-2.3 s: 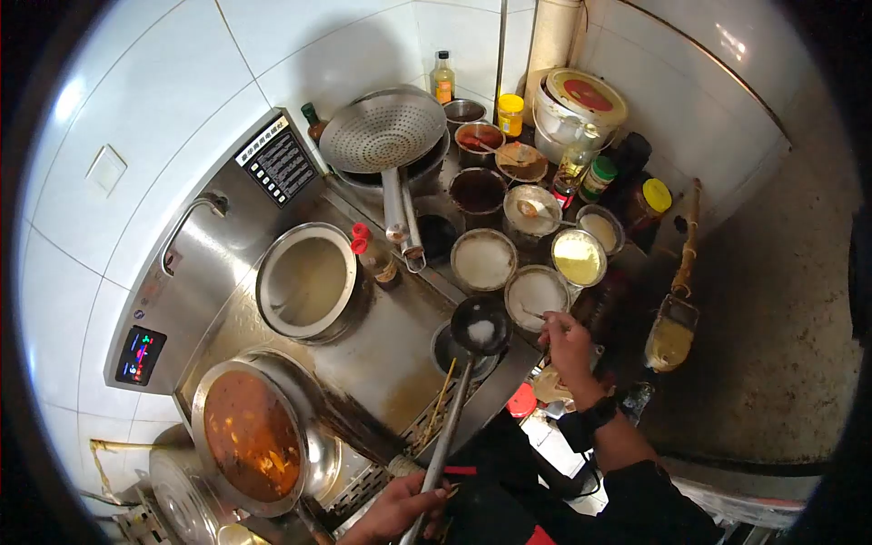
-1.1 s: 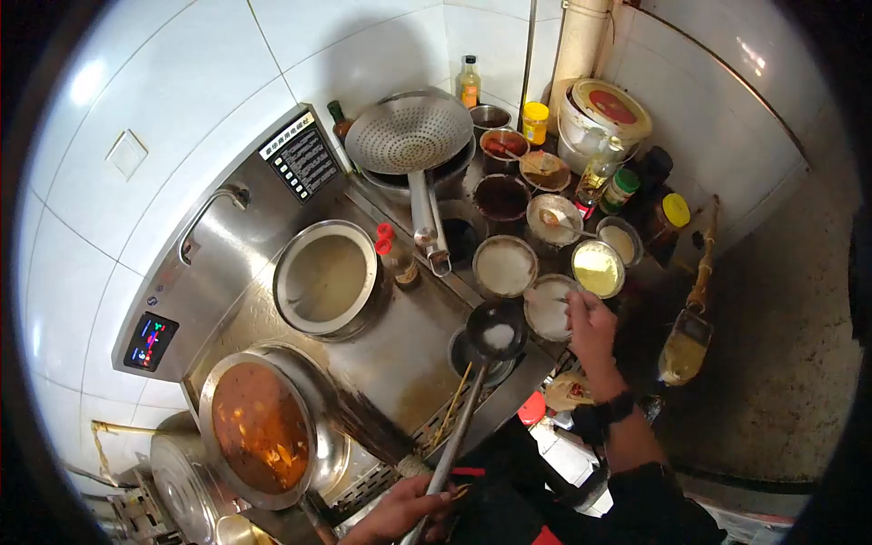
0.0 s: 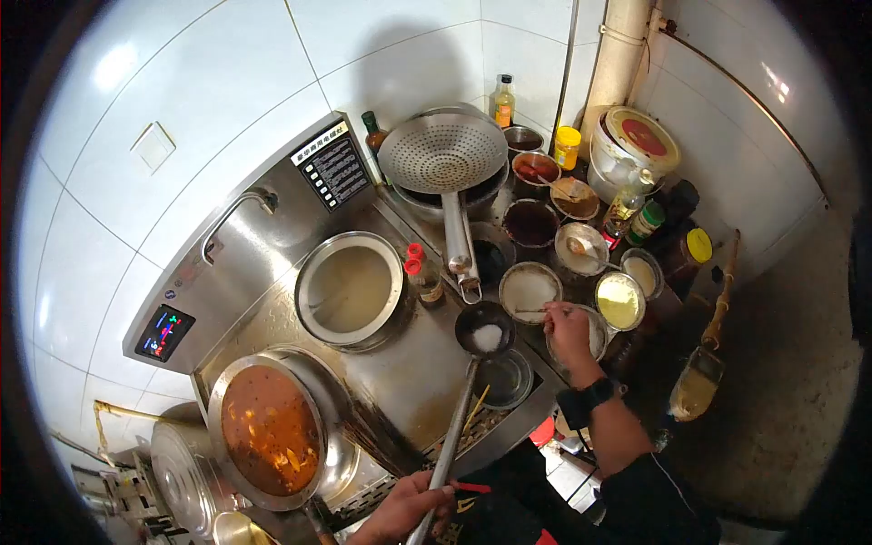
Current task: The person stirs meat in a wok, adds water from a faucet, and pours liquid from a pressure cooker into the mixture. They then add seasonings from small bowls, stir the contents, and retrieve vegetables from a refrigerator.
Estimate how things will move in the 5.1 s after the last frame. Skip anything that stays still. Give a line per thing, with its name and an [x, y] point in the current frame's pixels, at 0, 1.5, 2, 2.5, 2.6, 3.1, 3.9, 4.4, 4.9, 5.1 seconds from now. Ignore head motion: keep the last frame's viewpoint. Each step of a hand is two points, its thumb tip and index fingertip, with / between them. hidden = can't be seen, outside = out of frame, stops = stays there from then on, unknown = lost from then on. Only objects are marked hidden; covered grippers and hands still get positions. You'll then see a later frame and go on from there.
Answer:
long-handled steel ladle: [467, 390] [499, 382] [549, 344] [569, 346] [565, 343] [578, 347] [574, 344] [562, 341] [559, 348] [432, 370]
small metal seasoning spoon: [529, 311] [636, 308] [639, 309] [618, 314] [622, 314] [634, 301] [626, 307] [634, 306] [626, 319] hidden
left hand: [456, 491]/[460, 488] [453, 498]/[458, 502] [518, 448]/[520, 451] [535, 453]/[538, 454] [534, 450]/[534, 453] [545, 448]/[539, 456] [544, 451]/[544, 451] [538, 447]/[536, 448] [509, 506]/[515, 495] [454, 544]/[471, 525]
right hand: [550, 306]/[544, 305] [640, 316]/[639, 317] [667, 319]/[661, 316] [638, 314]/[632, 314] [647, 318]/[641, 317] [646, 305]/[646, 303] [644, 307]/[641, 309] [667, 319]/[658, 318] [630, 330]/[647, 311] [600, 348]/[601, 316]

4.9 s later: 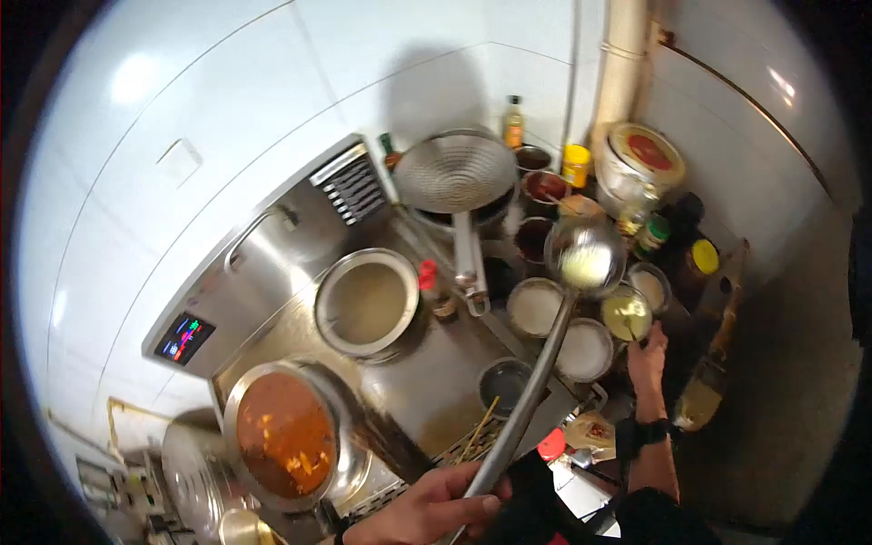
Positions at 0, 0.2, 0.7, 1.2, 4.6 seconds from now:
long-handled steel ladle: [550, 352] [428, 360] [299, 466] [302, 491] hidden
left hand: [500, 497]/[508, 489] [443, 524]/[461, 508] outside outside unknown
right hand: [634, 341]/[652, 322] [597, 356]/[598, 325] [374, 524]/[365, 512] [353, 533]/[354, 524] unknown

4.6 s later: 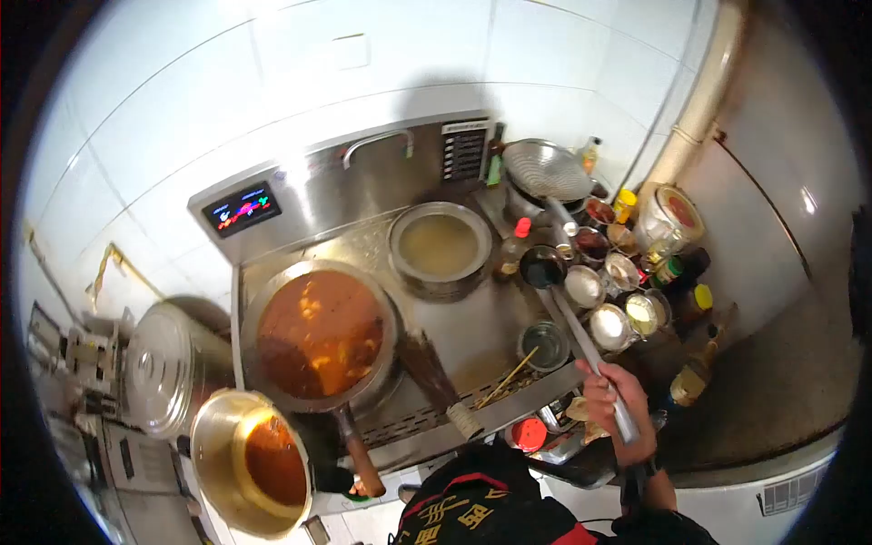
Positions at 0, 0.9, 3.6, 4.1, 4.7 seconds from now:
long-handled steel ladle: hidden [347, 341] hidden hidden [578, 316]

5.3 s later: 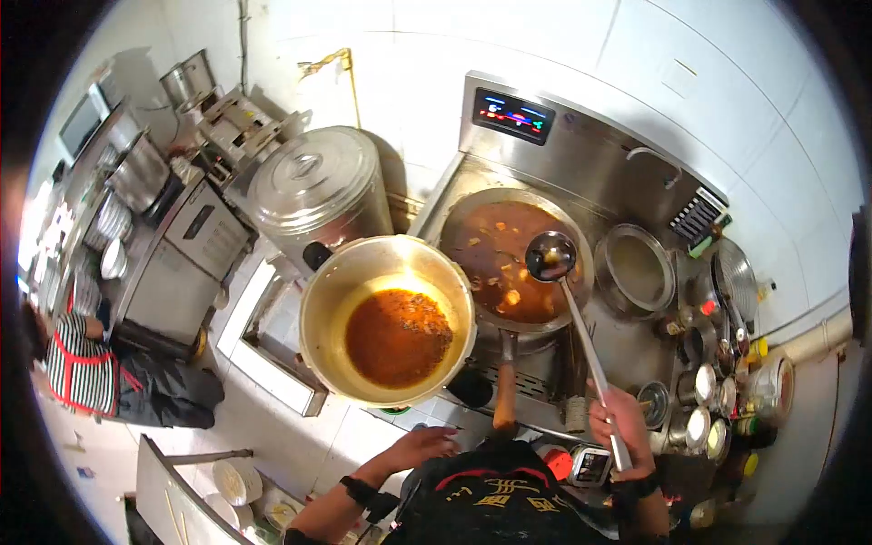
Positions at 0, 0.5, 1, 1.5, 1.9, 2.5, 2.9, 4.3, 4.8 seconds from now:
long-handled steel ladle: [580, 330] [557, 297] [576, 296] [562, 324] [569, 348] [559, 329] [550, 314] [559, 317] [558, 323]
left hand: [449, 443]/[455, 432] [521, 409]/[519, 411] [513, 412]/[514, 419] [364, 461]/[370, 460] [373, 457]/[366, 453] [447, 407]/[438, 397] unknown
right hand: [608, 391]/[591, 384] [568, 364]/[568, 354] [590, 366]/[588, 364] [569, 368]/[565, 367] [593, 386]/[581, 380] [580, 399]/[587, 371] [566, 402]/[577, 375] stops

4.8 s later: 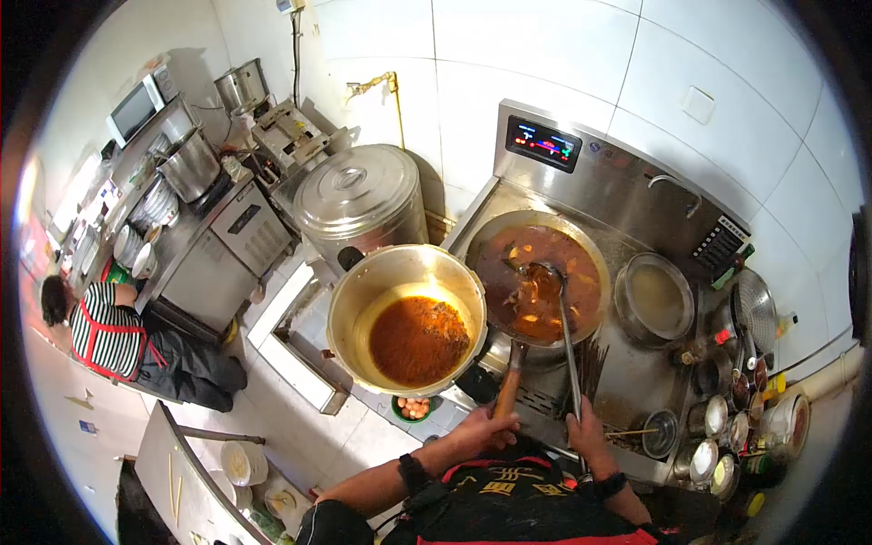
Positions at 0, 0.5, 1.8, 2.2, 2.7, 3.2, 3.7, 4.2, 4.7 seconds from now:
long-handled steel ladle: [567, 338] [586, 330] [582, 347] [575, 347] [561, 347] stops
right hand: [570, 416]/[584, 393] [583, 408]/[590, 392] [595, 404]/[586, 396] [590, 439]/[604, 409] [573, 429]/[585, 403] [568, 431]/[582, 406] stops

